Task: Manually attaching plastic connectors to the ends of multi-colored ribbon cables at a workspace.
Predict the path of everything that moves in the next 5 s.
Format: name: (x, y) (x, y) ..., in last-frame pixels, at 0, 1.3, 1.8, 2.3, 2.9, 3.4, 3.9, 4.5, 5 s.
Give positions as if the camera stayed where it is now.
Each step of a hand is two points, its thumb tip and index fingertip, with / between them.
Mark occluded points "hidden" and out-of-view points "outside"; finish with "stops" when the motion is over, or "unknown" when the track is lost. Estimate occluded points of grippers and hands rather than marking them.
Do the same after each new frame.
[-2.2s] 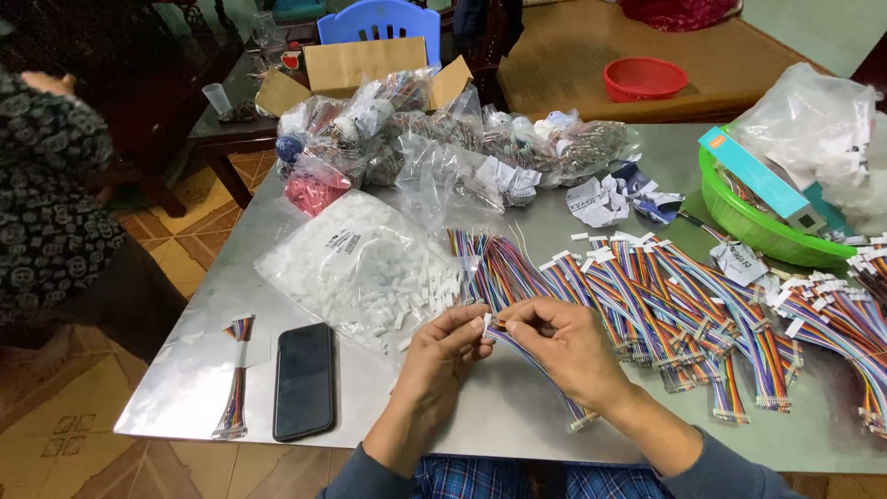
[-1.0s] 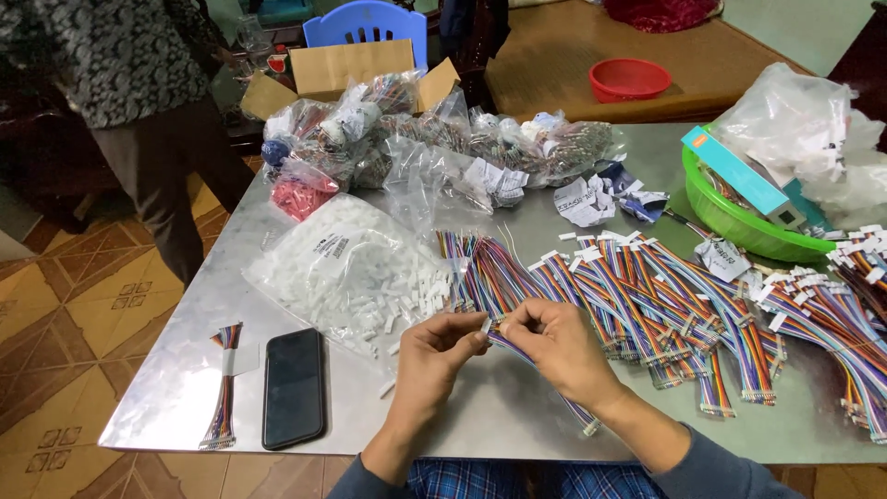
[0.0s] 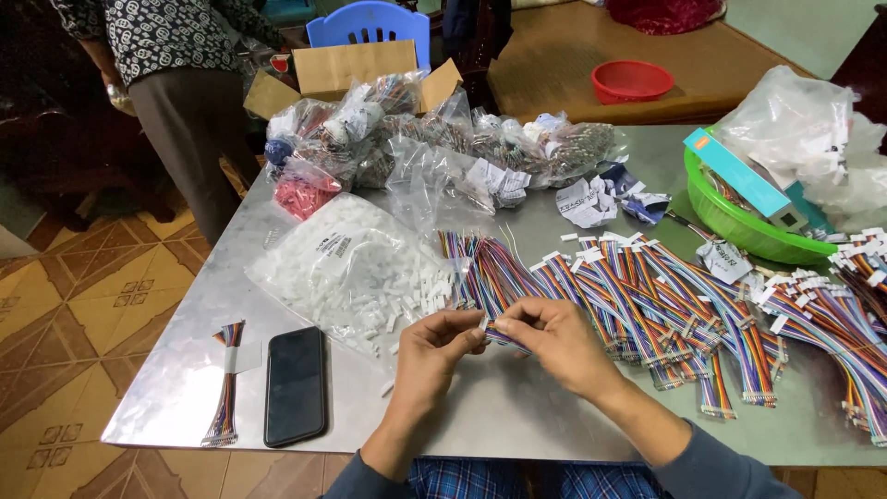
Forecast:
multi-colored ribbon cable: (521, 347) (516, 349) (504, 352) (502, 352) (533, 378) (534, 385) (528, 390) (525, 392) (533, 392)
left hand: (482, 332)/(482, 316) (480, 331)/(482, 317) (484, 322)/(489, 339) (484, 322)/(486, 343) (487, 330)/(487, 303) (470, 314)/(484, 337) (474, 319)/(476, 343) (450, 316)/(481, 329) (455, 326)/(483, 330)
right hand: (496, 324)/(495, 336) (492, 332)/(491, 336) (489, 331)/(487, 341) (491, 331)/(489, 344) (491, 330)/(489, 334) (490, 336)/(497, 348) stops

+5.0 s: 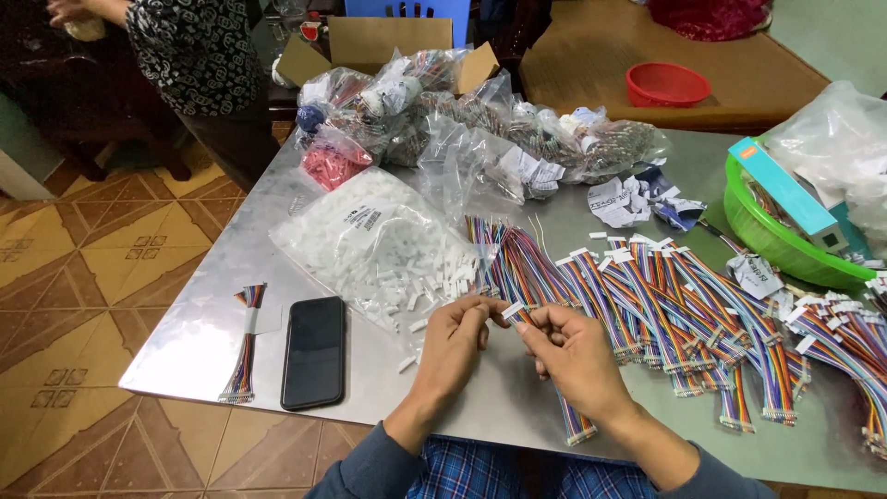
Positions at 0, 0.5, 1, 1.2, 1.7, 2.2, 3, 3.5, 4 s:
multi-colored ribbon cable: (554, 384) (547, 390) (621, 306) (608, 302) hidden hidden hidden hidden hidden
multi-colored ribbon cable: hidden hidden hidden hidden (514, 270) (527, 276) (510, 278) (489, 255) (559, 287)
small white plastic connector: (513, 310) (517, 311) (608, 264) hidden hidden hidden hidden hidden hidden
left hand: (482, 309)/(509, 317) (511, 309)/(509, 331) (488, 295)/(493, 287) (503, 324)/(516, 314) (520, 335)/(519, 321) (525, 312)/(510, 289) (458, 298)/(479, 283) (442, 283)/(440, 275) (507, 318)/(508, 311)
right hand: (518, 326)/(520, 343) (512, 333)/(518, 349) (615, 269)/(626, 258) (554, 297)/(554, 286) (512, 292)/(518, 284) (535, 303)/(536, 280) (546, 267)/(552, 288) (533, 276)/(530, 271) (537, 290)/(554, 304)

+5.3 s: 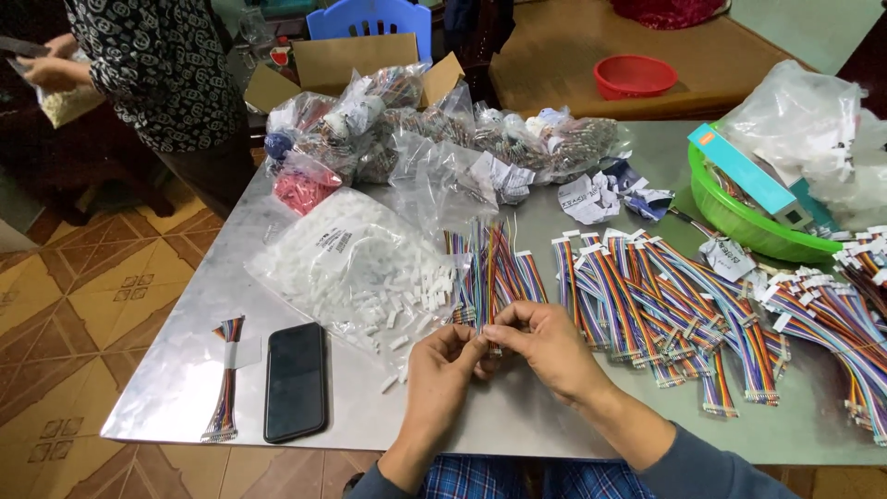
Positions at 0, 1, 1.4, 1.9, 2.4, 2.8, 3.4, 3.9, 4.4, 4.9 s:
multi-colored ribbon cable: (485, 288) (510, 305) (539, 328) (523, 387) (543, 394) (523, 354) (530, 358) (533, 353) (533, 341) (515, 335)
left hand: (488, 335)/(485, 354) (500, 349)/(496, 364) (524, 377)/(523, 388) (481, 331)/(481, 339) (484, 336)/(480, 342) (474, 329)/(470, 343) (427, 325)/(424, 327) (444, 362)/(433, 361) (461, 327)/(459, 328) (463, 322)/(472, 300)
right hand: (484, 329)/(489, 338) (495, 321)/(501, 320) (530, 282)/(537, 279) (481, 350)/(490, 351) (485, 359)/(504, 360) (481, 347)/(485, 348) (480, 331)/(488, 338) (485, 327)/(494, 338) (494, 322)/(519, 336) (490, 331)/(481, 334)

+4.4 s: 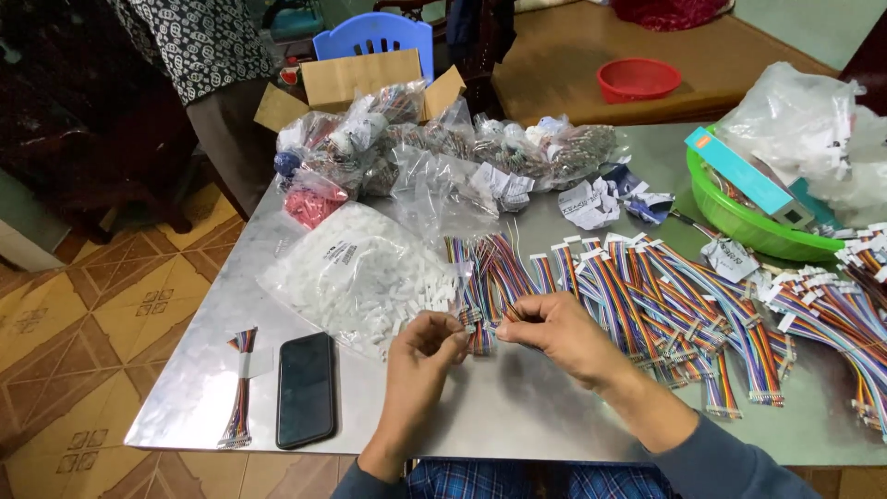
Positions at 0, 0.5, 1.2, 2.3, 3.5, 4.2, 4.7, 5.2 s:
multi-colored ribbon cable: (534, 347) (515, 341) (510, 341) (517, 341) (509, 344) (505, 355) (544, 326) (484, 289)
small white plastic connector: (464, 330) (468, 329) (474, 334) (479, 335) (473, 336) (477, 328) (531, 269) (465, 229)
left hand: (463, 334)/(461, 335) (464, 329)/(473, 307) (469, 332)/(478, 318) (474, 342)/(481, 320) (472, 340)/(479, 323) (477, 333)/(485, 347) (556, 385)/(537, 376) (499, 347)/(493, 361)
right hand: (495, 329)/(519, 342) (490, 337)/(482, 340) (482, 343)/(491, 360) (486, 341)/(492, 357) (484, 345)/(478, 354) (483, 341)/(477, 348) (531, 286)/(523, 289) (487, 340)/(496, 341)

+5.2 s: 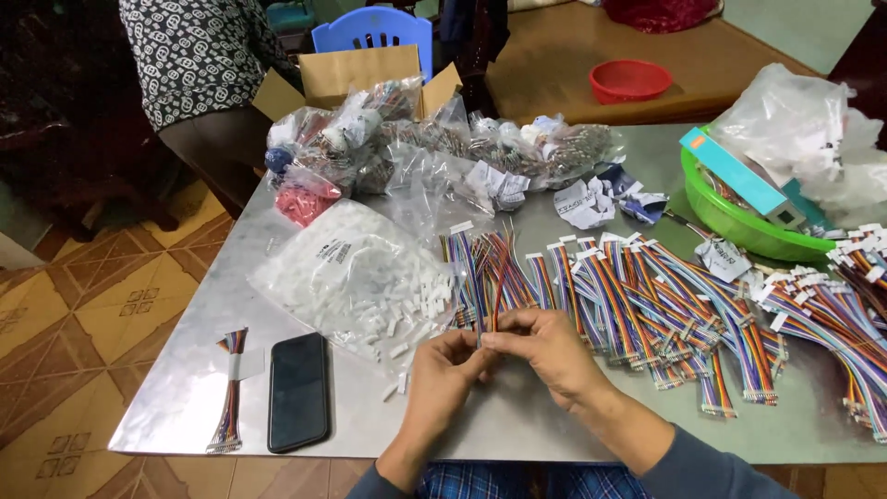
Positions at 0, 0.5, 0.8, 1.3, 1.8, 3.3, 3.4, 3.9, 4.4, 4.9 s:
multi-colored ribbon cable: (481, 288) (484, 289) (476, 286) (484, 293) (510, 322) (522, 377) (522, 376) (528, 368) stops
small white plastic connector: (462, 227) (470, 225) (455, 224) (475, 228) (503, 256) (581, 415) (582, 414) (593, 406) (588, 409) (580, 417)
left hand: (495, 347)/(490, 361) (496, 346)/(481, 366) (492, 345)/(483, 357) (495, 353)/(483, 368) (517, 383)/(502, 391) (472, 324)/(471, 342) (473, 325)/(470, 340) (470, 336)/(478, 318) stops
right hand: (484, 340)/(492, 340) (487, 337)/(491, 335) (486, 336)/(488, 339) (489, 332)/(493, 333) (517, 297)/(519, 290) (481, 337)/(483, 347) (480, 339)/(481, 344) (496, 323)/(497, 331) (494, 323)/(493, 332) (490, 330)/(485, 335)

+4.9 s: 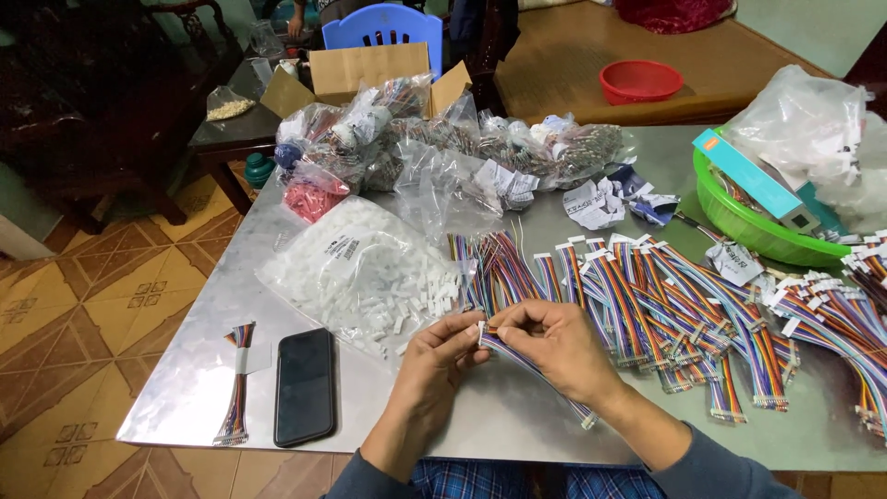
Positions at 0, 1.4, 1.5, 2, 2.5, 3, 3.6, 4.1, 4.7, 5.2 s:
multi-colored ribbon cable: (538, 369) (528, 355) (528, 355) (522, 351) (521, 352) (518, 356) (518, 355) (506, 358) (512, 358) (527, 379)
left hand: (479, 331)/(483, 319) (485, 338)/(487, 320) (486, 337)/(487, 320) (486, 335)/(487, 320) (485, 336)/(486, 321) (484, 337)/(486, 323) (484, 328)/(490, 338) (487, 330)/(493, 341) (478, 323)/(481, 340) (468, 318)/(472, 340)
right hand: (499, 331)/(494, 335) (507, 330)/(507, 341) (508, 330)/(508, 344) (502, 326)/(506, 343) (499, 331)/(498, 342) (494, 336)/(493, 347) (492, 333)/(492, 344) (494, 337)/(495, 348) (489, 336)/(484, 336) (485, 347)/(489, 359)

